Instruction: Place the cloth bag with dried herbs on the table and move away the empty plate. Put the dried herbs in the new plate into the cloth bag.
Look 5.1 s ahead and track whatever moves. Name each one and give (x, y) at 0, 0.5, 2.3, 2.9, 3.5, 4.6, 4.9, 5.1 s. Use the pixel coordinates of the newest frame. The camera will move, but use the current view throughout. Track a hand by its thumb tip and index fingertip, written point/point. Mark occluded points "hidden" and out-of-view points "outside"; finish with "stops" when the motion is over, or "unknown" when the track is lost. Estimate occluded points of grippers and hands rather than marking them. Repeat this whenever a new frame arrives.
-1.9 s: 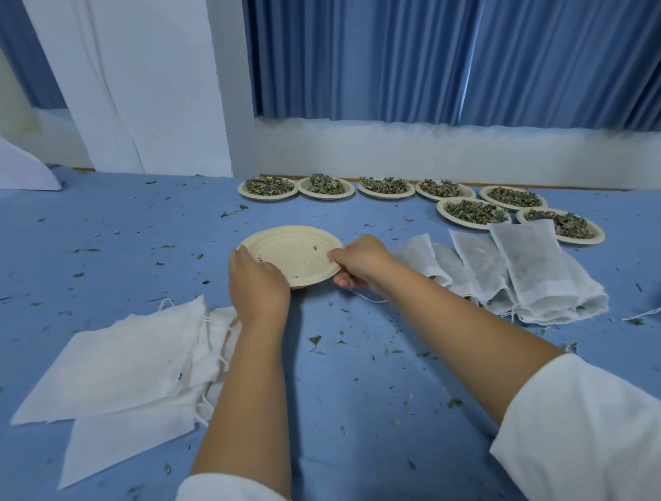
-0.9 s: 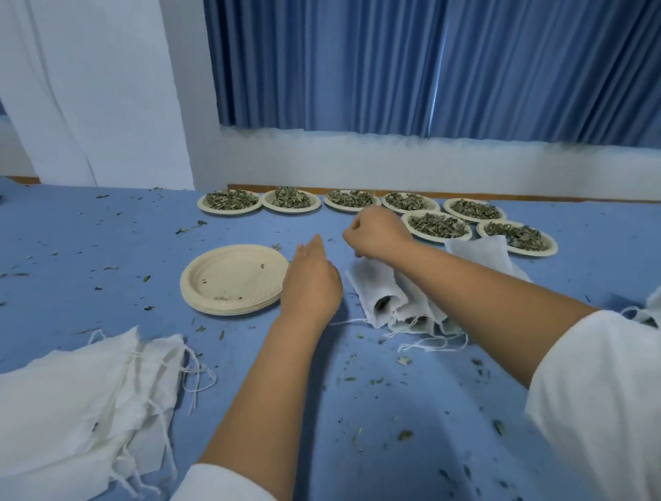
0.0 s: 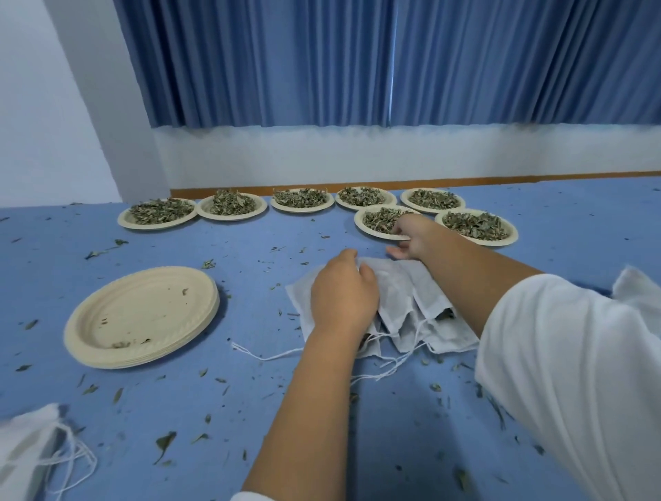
paper plate with dried herbs: (388, 223) (387, 228) (277, 443) (269, 455) stops
white drawstring cloth bag: outside outside outside outside (53, 275) (167, 338) (181, 339) (183, 339)
clump of dried herbs: (386, 219) (387, 223) (258, 460) (255, 468) (251, 477) stops
left hand: (361, 259)/(349, 243) (360, 258)/(350, 243) (169, 388)/(167, 421) unknown
right hand: (391, 235)/(394, 231) (395, 236)/(402, 236) (206, 334)/(196, 345) outside (160, 312)/(145, 316) (217, 365)/(206, 378) (234, 359)/(246, 351) (215, 370)/(211, 360)

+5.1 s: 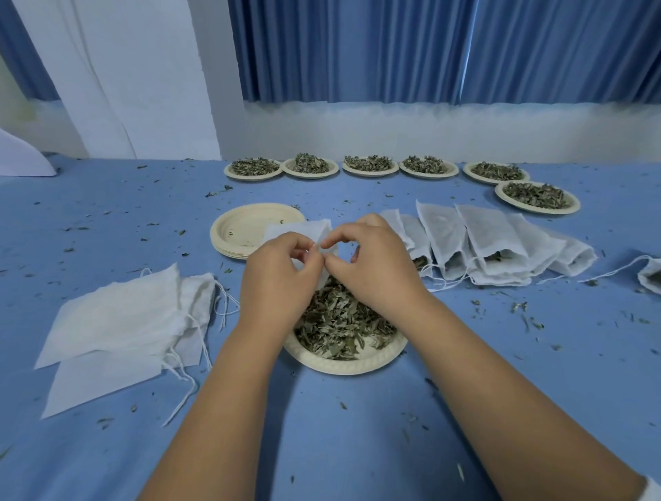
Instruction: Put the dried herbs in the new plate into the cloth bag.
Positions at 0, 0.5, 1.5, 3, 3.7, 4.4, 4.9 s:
white drawstring cloth bag: (302, 232) (327, 239) (326, 249) (331, 256) (296, 248) (293, 249) (284, 247)
clump of dried herbs: (343, 320) (343, 320) (335, 317) (343, 312) (346, 305) (343, 309) (344, 315)
left hand: (316, 245)/(322, 251) (328, 253)/(334, 259) (313, 250)/(315, 251) (335, 265)/(339, 268) (318, 259)/(326, 262) (325, 260)/(333, 262) (335, 259)/(340, 262)
right hand: (322, 252)/(320, 246) (328, 277)/(320, 281) (317, 327)/(320, 297) (347, 278)/(341, 271) (336, 260)/(334, 276) (337, 283)/(338, 264) (343, 281)/(338, 261)

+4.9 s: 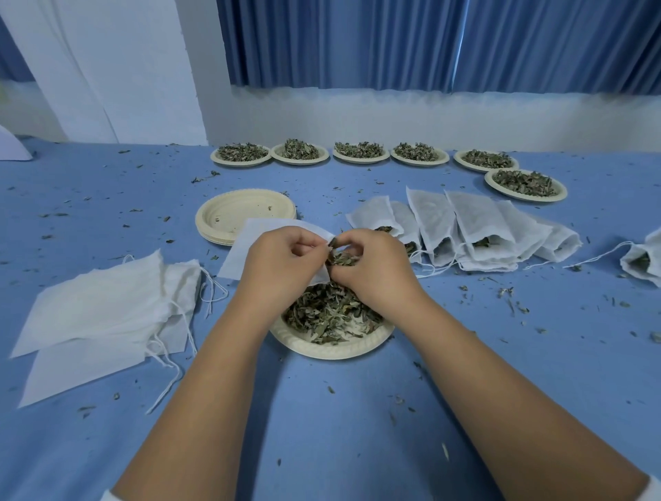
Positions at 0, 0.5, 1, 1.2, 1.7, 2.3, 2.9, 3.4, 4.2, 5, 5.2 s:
white drawstring cloth bag: (271, 231) (253, 240) (312, 258) (327, 244) (298, 229) (300, 230) (256, 235) (261, 226) (248, 233) (318, 237) (306, 239)
clump of dried herbs: (333, 301) (333, 296) (331, 295) (334, 300) (331, 296) (328, 288) (337, 264) (334, 279) (321, 273) stops
left hand: (323, 245)/(329, 247) (315, 248)/(322, 253) (315, 236)/(323, 242) (326, 240)/(332, 245) (308, 243)/(314, 248) (301, 240)/(308, 246) (314, 244)/(322, 248) (321, 252)/(330, 255) (309, 237)/(313, 246) (309, 236)/(316, 239) (298, 234)/(306, 239)
right hand: (332, 267)/(326, 246) (329, 258)/(319, 250) (318, 256)/(324, 253) (326, 259)/(337, 263) (322, 279)/(336, 261) (326, 289)/(332, 270) (327, 247)/(335, 237) (333, 262)/(343, 249) (321, 253)/(313, 257) (329, 244)/(338, 245) (318, 239)/(319, 246)

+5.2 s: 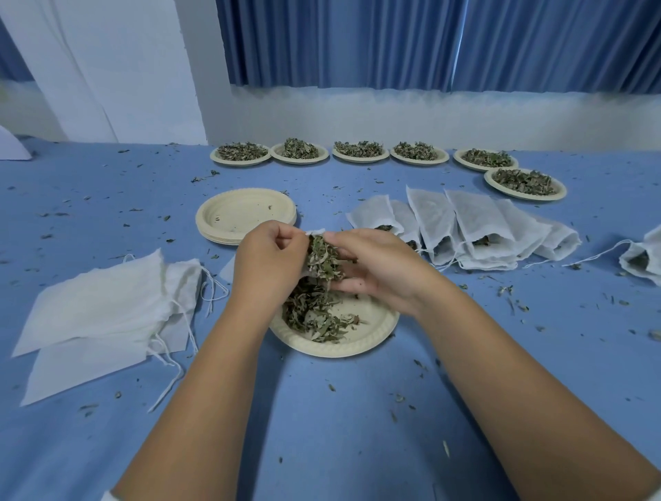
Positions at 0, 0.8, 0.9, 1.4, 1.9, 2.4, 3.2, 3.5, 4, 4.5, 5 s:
white drawstring cloth bag: (307, 238) (258, 245) (262, 241) (306, 254) (311, 258) (266, 232) (313, 261) (324, 266) (332, 263) (328, 258) (318, 258)
clump of dried herbs: (321, 268) (329, 279) (331, 287) (319, 261) (320, 259) (337, 273) (326, 262) (317, 314) stops
left hand: (298, 233)/(307, 238) (327, 246)/(333, 250) (331, 253)/(337, 255) (295, 231)/(305, 233) (310, 231)/(320, 234) (336, 245)/(343, 249) (310, 233)/(320, 235) (329, 239)/(339, 245) (330, 237)/(339, 241) (318, 233)/(330, 236) (314, 233)/(323, 234)
right hand: (319, 237)/(319, 245) (337, 262)/(343, 253) (334, 265)/(344, 256) (337, 256)/(329, 243) (319, 258)/(316, 254) (333, 260)/(333, 259) (314, 249)/(319, 251) (320, 258)/(315, 253) (322, 256)/(315, 260) (329, 273)/(321, 260) (323, 250)/(315, 257)

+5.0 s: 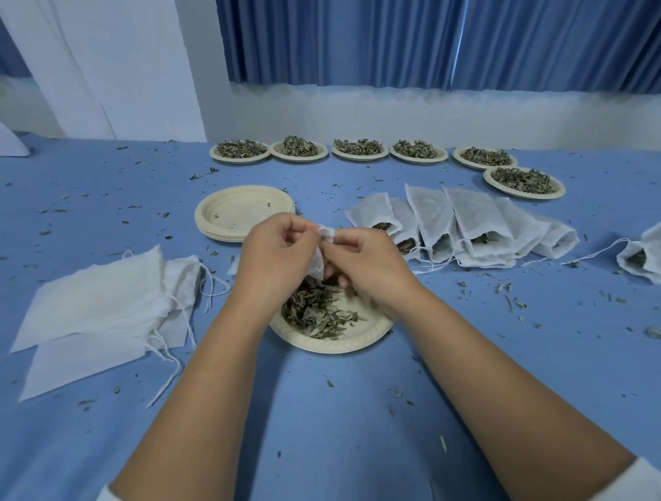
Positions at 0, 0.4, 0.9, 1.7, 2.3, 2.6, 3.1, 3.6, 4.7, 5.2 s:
white drawstring cloth bag: (317, 255) (299, 245) (299, 244) (311, 249) (243, 254) (240, 254) (238, 254) (236, 255) (265, 239) (323, 249)
clump of dried herbs: (315, 309) (311, 297) (321, 289) (337, 266) (337, 280) (338, 281) (337, 282) (334, 296) (335, 306) (331, 287)
left hand: (313, 230)/(322, 231) (281, 222)/(293, 224) (277, 223)/(290, 222) (303, 224)/(311, 227) (317, 234)/(327, 237) (316, 233)/(325, 237) (317, 232)/(326, 235) (318, 232)/(327, 235) (345, 248)/(348, 253) (309, 233)/(316, 237)
right hand: (322, 247)/(314, 254) (291, 316)/(287, 283) (312, 286)/(312, 275) (335, 239)/(338, 231) (334, 252)/(320, 248) (324, 246)/(327, 238) (332, 248)/(329, 256) (324, 260)/(314, 254) (334, 268)/(329, 262) (340, 252)/(331, 248)

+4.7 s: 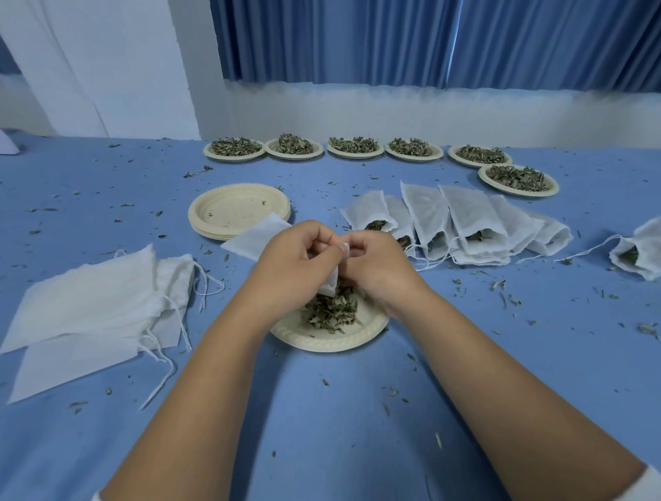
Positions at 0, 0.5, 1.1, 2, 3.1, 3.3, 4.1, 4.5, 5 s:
white drawstring cloth bag: (259, 238) (318, 247) (309, 246) (310, 253) (240, 244) (240, 243) (232, 248) (308, 256) (326, 260)
clump of dried herbs: (330, 305) (326, 285) (316, 290) (333, 244) (323, 264) (330, 270) (323, 257) (326, 253) (327, 270)
left hand: (340, 246)/(343, 251) (303, 231)/(310, 235) (290, 226)/(296, 230) (303, 227)/(309, 233) (313, 237)/(318, 241) (321, 243)/(325, 249) (310, 233)/(315, 240) (311, 227)/(316, 236) (325, 235)/(332, 243)
right hand: (329, 266)/(324, 260) (335, 250)/(326, 247) (312, 304)/(311, 282) (317, 249)/(341, 233) (322, 256)/(326, 243) (328, 260)/(332, 249) (320, 254)/(320, 243) (319, 248)/(319, 237) (318, 257)/(322, 258)

